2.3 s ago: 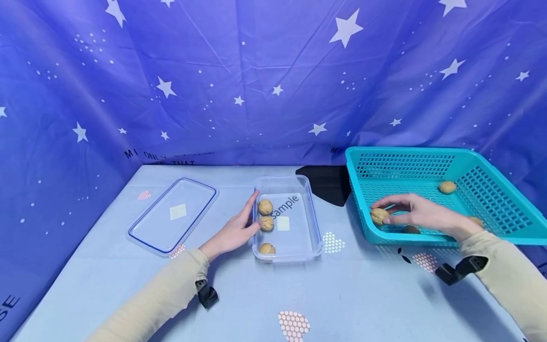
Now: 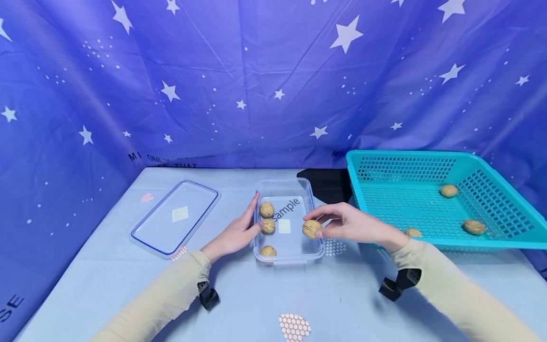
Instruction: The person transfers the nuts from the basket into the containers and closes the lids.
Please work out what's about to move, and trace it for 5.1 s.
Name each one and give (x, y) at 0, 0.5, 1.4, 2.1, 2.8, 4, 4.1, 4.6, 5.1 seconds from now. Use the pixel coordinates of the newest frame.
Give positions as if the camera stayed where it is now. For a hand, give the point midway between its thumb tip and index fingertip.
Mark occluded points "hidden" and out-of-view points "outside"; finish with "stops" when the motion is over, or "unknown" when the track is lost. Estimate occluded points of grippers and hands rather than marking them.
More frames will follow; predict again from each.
walnut: (312, 229) (299, 234) (288, 250) stops
right hand: (315, 229) (301, 234) (317, 226) (370, 208) (394, 203) (412, 222) (412, 224) (415, 236) (413, 226)

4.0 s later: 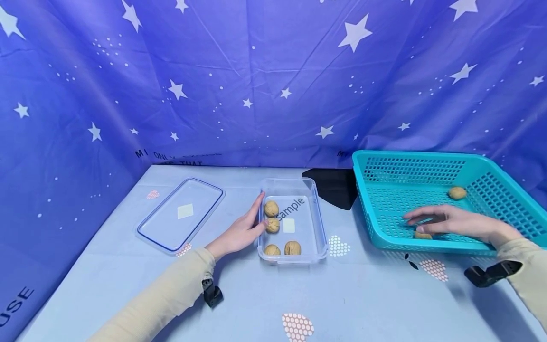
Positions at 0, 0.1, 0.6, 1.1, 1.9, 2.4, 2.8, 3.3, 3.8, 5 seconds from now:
walnut: (422, 236) (422, 236) (420, 236) (414, 228) (405, 203) (389, 201) (369, 208) (343, 217) (321, 224) (293, 231)
right hand: (419, 224) (419, 226) (422, 238) (420, 228) (407, 202) (392, 200) (370, 208) (345, 219) (324, 225) (335, 218)

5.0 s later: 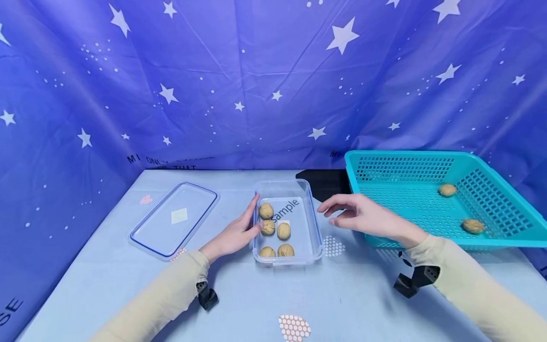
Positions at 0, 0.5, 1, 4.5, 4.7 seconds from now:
right hand: (329, 218) (349, 208) (376, 197) unknown

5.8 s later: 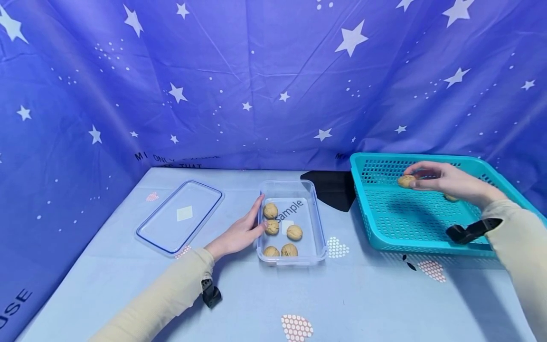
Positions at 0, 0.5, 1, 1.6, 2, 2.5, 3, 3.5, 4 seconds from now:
walnut: (407, 181) (387, 180) (359, 185) (323, 210) (308, 212) (282, 199) stops
right hand: (414, 180) (393, 178) (364, 183) (329, 210) (315, 213) (323, 208) (347, 197) (372, 189) (394, 174)

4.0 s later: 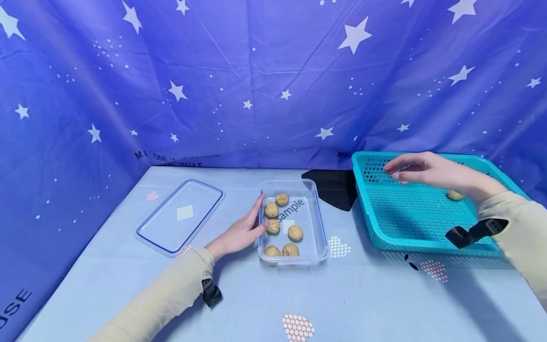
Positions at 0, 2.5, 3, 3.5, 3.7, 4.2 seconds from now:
walnut: (455, 195) (451, 197) (431, 199) (418, 184) (410, 183) (380, 176)
right hand: (397, 173) (454, 190) (438, 198) (422, 184) (415, 183) (386, 175)

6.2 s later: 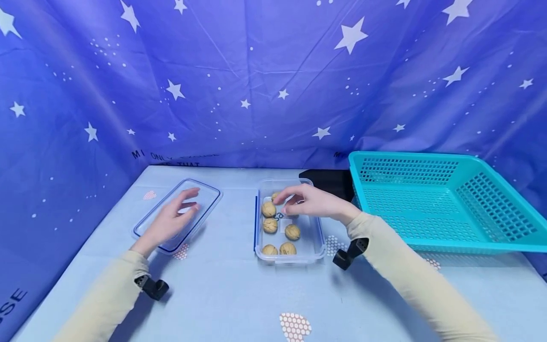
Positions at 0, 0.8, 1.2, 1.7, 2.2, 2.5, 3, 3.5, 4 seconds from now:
clear plastic lid with blue seal: (179, 214) (179, 214) (181, 217) (183, 218) (188, 218) (188, 209) (210, 191) (248, 182) (274, 157)
left hand: (202, 198) (160, 206) (157, 213) (154, 216) (160, 216) (154, 211) (176, 199) (213, 188) (239, 164)
right hand: (282, 209) (244, 217) (227, 219) (211, 218) (217, 215) (217, 203) (241, 184) (282, 177) (313, 160)

